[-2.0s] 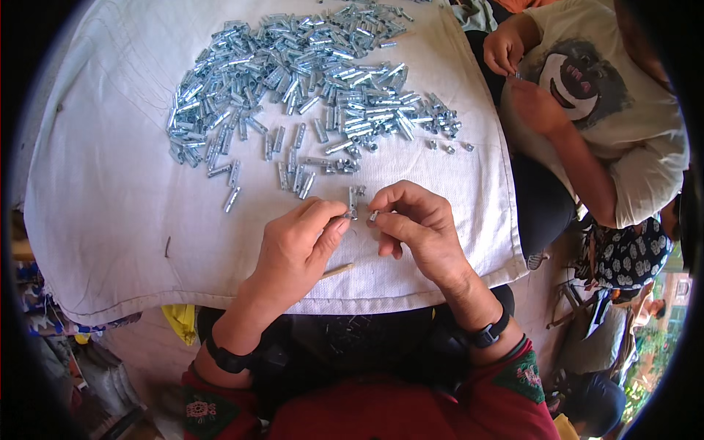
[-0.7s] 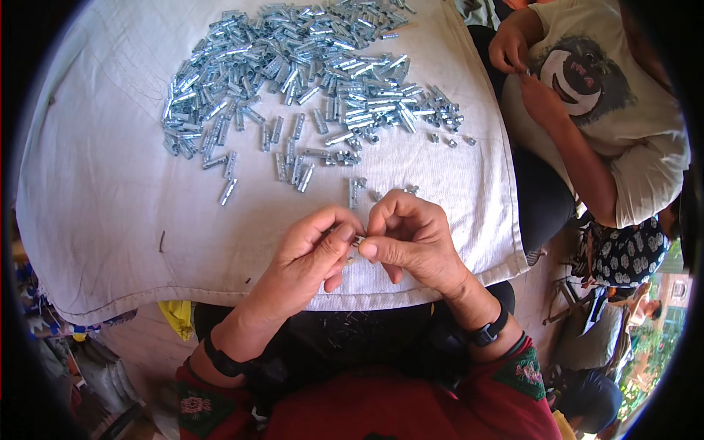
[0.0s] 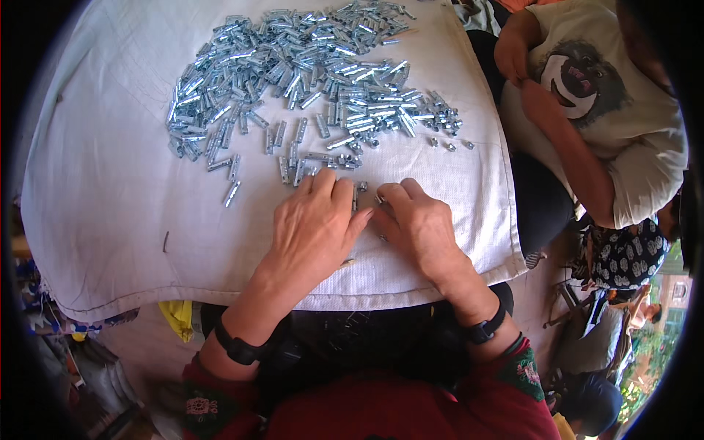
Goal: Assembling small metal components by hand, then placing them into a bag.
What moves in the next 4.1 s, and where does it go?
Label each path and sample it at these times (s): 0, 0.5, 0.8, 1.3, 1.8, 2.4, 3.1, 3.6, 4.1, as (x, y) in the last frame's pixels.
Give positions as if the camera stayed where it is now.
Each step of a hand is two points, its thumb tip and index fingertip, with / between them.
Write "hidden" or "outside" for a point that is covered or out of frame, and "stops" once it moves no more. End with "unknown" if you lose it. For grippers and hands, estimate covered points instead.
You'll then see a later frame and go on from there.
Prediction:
silver metal sleeve: (354, 197) (355, 199) (348, 208) (354, 215) (355, 217) (350, 239) hidden hidden hidden
small metal cone nut: (381, 199) (379, 208) (378, 214) (375, 218) (372, 221) (363, 242) hidden hidden hidden
silver metal sleeve: (311, 174) (311, 174) (311, 174) (311, 174) (311, 174) (311, 174) (312, 171) (330, 190) (350, 215)
small metal cone nut: (363, 187) (363, 187) (363, 187) (363, 187) (363, 187) (363, 187) (364, 186) (370, 212) (368, 231)
left hand: (361, 210)/(349, 198) (346, 208)/(344, 197) (353, 214)/(354, 204) (357, 215)/(367, 210) (357, 217)/(367, 216) (347, 230)/(371, 237) (317, 189)/(307, 174) (324, 201)/(319, 191) (348, 217)/(347, 213)
right hand: (384, 212)/(388, 202) (387, 213)/(391, 206) (385, 216)/(383, 210) (385, 214)/(380, 214) (382, 214)/(380, 215) (368, 239)/(375, 248) (367, 198)/(372, 184) (377, 220)/(372, 205) (377, 230)/(375, 220)

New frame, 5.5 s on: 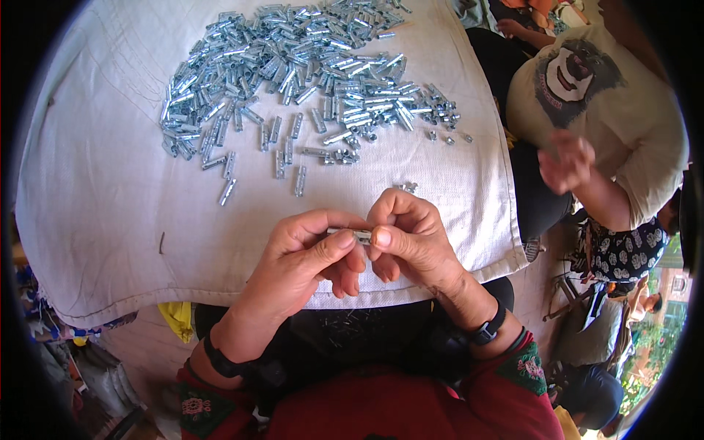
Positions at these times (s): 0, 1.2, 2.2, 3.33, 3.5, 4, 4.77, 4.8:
silver metal sleeve: (300, 181) (333, 198) (336, 219) (347, 245) (346, 267) hidden hidden hidden
small metal cone nut: hidden (379, 204) (364, 233) (363, 248) (362, 271) hidden hidden hidden
small metal cone nut: hidden hidden (404, 185) (404, 185) (404, 185) (406, 186) (391, 189) (389, 191)
left hand: (344, 230)/(363, 226) (333, 205)/(327, 199) (336, 211)/(340, 215) (342, 238)/(366, 237) (350, 260)/(369, 265) (287, 154)/(275, 122) (308, 205)/(309, 195) (311, 205)/(312, 195)
right hand: (378, 231)/(382, 233) (387, 215)/(382, 204) (375, 231)/(371, 225) (372, 242)/(380, 240) (366, 282)/(377, 270) (416, 191)/(427, 189) (398, 198)/(396, 190) (397, 200)/(393, 192)

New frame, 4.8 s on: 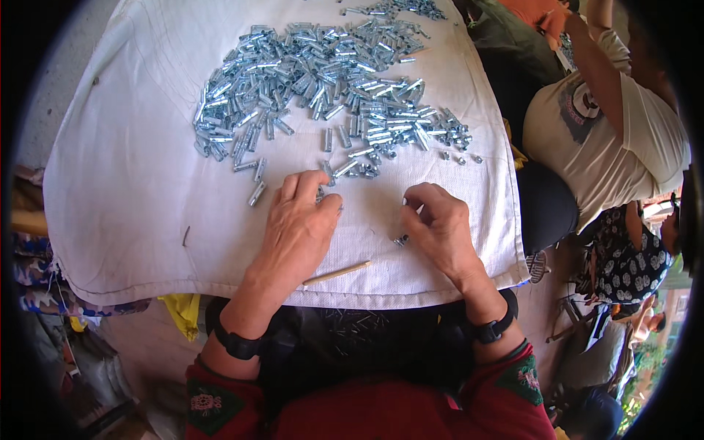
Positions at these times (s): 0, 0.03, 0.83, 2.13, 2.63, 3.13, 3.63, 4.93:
thin wooden stick: (336, 273) (336, 273) (336, 273) (336, 273) (364, 260) (277, 225) (192, 185) (192, 185)
silver metal sleeve: (329, 201) (330, 202) (359, 234) (371, 340) hidden hidden hidden hidden
small metal cone nut: (406, 201) (405, 203) (381, 234) hidden hidden hidden hidden hidden
silver metal sleeve: hidden hidden (307, 204) (307, 204) (307, 204) (307, 204) (312, 202) (350, 231)
small metal cone nut: hidden hidden hidden hidden hidden (405, 221) (393, 216) (375, 249)
left hand: (330, 213)/(332, 203) (333, 213)/(334, 204) (369, 239)/(374, 230) (374, 346)/(371, 336) (351, 269)/(346, 263) (231, 206)/(227, 205) (302, 213)/(302, 199) (346, 228)/(352, 228)
right hand: (411, 210)/(410, 203) (411, 212)/(408, 205) (391, 228)/(388, 227) (410, 234)/(419, 229) (399, 243)/(401, 232) (409, 229)/(412, 218) (408, 219)/(406, 207) (384, 244)/(383, 242)

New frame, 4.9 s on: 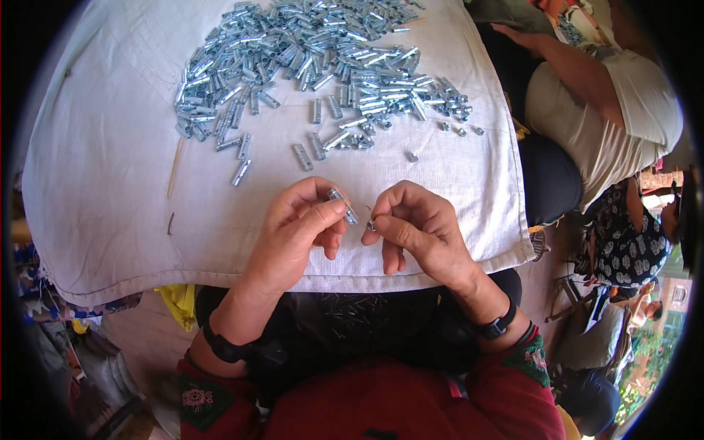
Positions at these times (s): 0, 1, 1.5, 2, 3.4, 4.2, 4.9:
silver metal sleeve: (343, 207) (353, 216) (346, 235) hidden hidden hidden hidden
small metal cone nut: (372, 225) (374, 219) (362, 236) hidden hidden hidden hidden
silver metal sleeve: (303, 156) (303, 156) (303, 156) (304, 160) (352, 200) (352, 217) (353, 220)
small metal cone nut: (411, 157) (411, 157) (411, 157) (417, 156) (354, 236) (374, 216) (369, 220)
left hand: (339, 204)/(345, 204) (352, 218)/(368, 209) (343, 235)/(367, 228) (293, 182)/(303, 152) (353, 205)/(357, 204) (356, 220)/(364, 213) (350, 217)/(366, 213)
right hand: (382, 220)/(380, 217) (385, 205)/(382, 213) (370, 232)/(370, 242) (417, 166)/(421, 152) (364, 239)/(362, 232) (382, 214)/(381, 211) (378, 221)/(382, 216)

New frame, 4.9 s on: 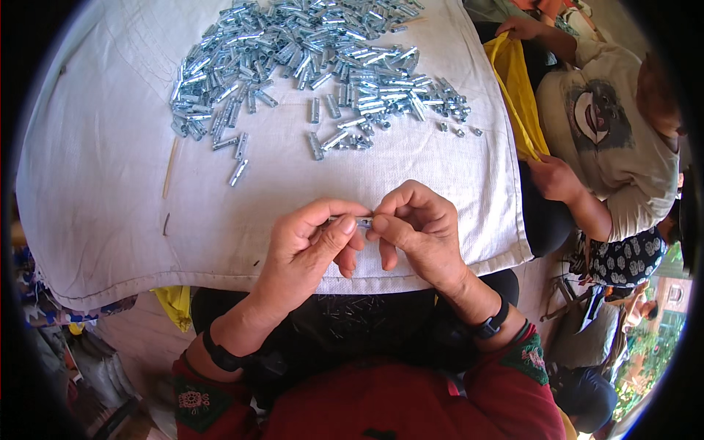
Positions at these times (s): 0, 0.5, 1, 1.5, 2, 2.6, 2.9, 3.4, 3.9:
silver metal sleeve: (352, 221) (355, 225) (342, 250) hidden hidden hidden hidden hidden hidden
small metal cone nut: (371, 222) (377, 225) (362, 255) hidden hidden hidden hidden hidden hidden
silver metal sleeve: (238, 173) (238, 173) (238, 173) (238, 172) (291, 189) (329, 209) (339, 213) (343, 219) (353, 241)
small metal cone nut: hidden hidden hidden hidden hidden (367, 205) (365, 216) (361, 220) (366, 244)
left hand: (350, 219)/(365, 215) (354, 225)/(369, 216) (345, 243)/(371, 240) (246, 180)/(232, 163) (288, 200)/(282, 193) (331, 211)/(337, 202) (337, 211)/(349, 205) (342, 217)/(353, 213) (349, 234)/(369, 239)
right hand: (378, 222)/(382, 217) (384, 219)/(387, 219) (373, 244)/(377, 241) (370, 144)/(378, 128) (373, 181)/(369, 169) (375, 209)/(371, 201) (371, 216)/(365, 207) (370, 213)/(367, 213) (367, 246)/(384, 234)

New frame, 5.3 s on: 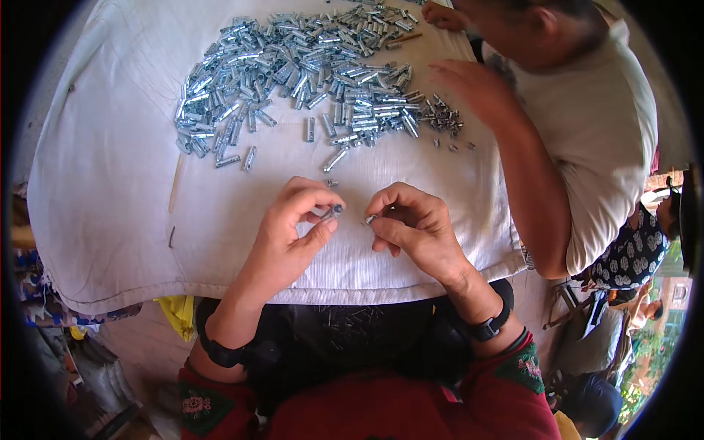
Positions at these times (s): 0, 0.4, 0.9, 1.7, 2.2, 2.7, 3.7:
silver metal sleeve: (329, 214) (335, 224) (337, 228) (343, 276) hidden hidden hidden
small metal cone nut: (371, 220) (368, 225) (357, 226) (354, 283) hidden hidden hidden
left hand: (334, 220)/(337, 199) (343, 230)/(345, 215) (343, 234)/(349, 221) (339, 262)/(356, 261) (313, 222)/(310, 220) (310, 223)/(307, 221) (339, 188)/(337, 166)
right hand: (375, 224)/(375, 216) (377, 225)/(376, 221) (366, 221)/(367, 223) (356, 291)/(366, 282) (377, 225)/(383, 211) (374, 231)/(380, 218) (382, 235)/(380, 219)

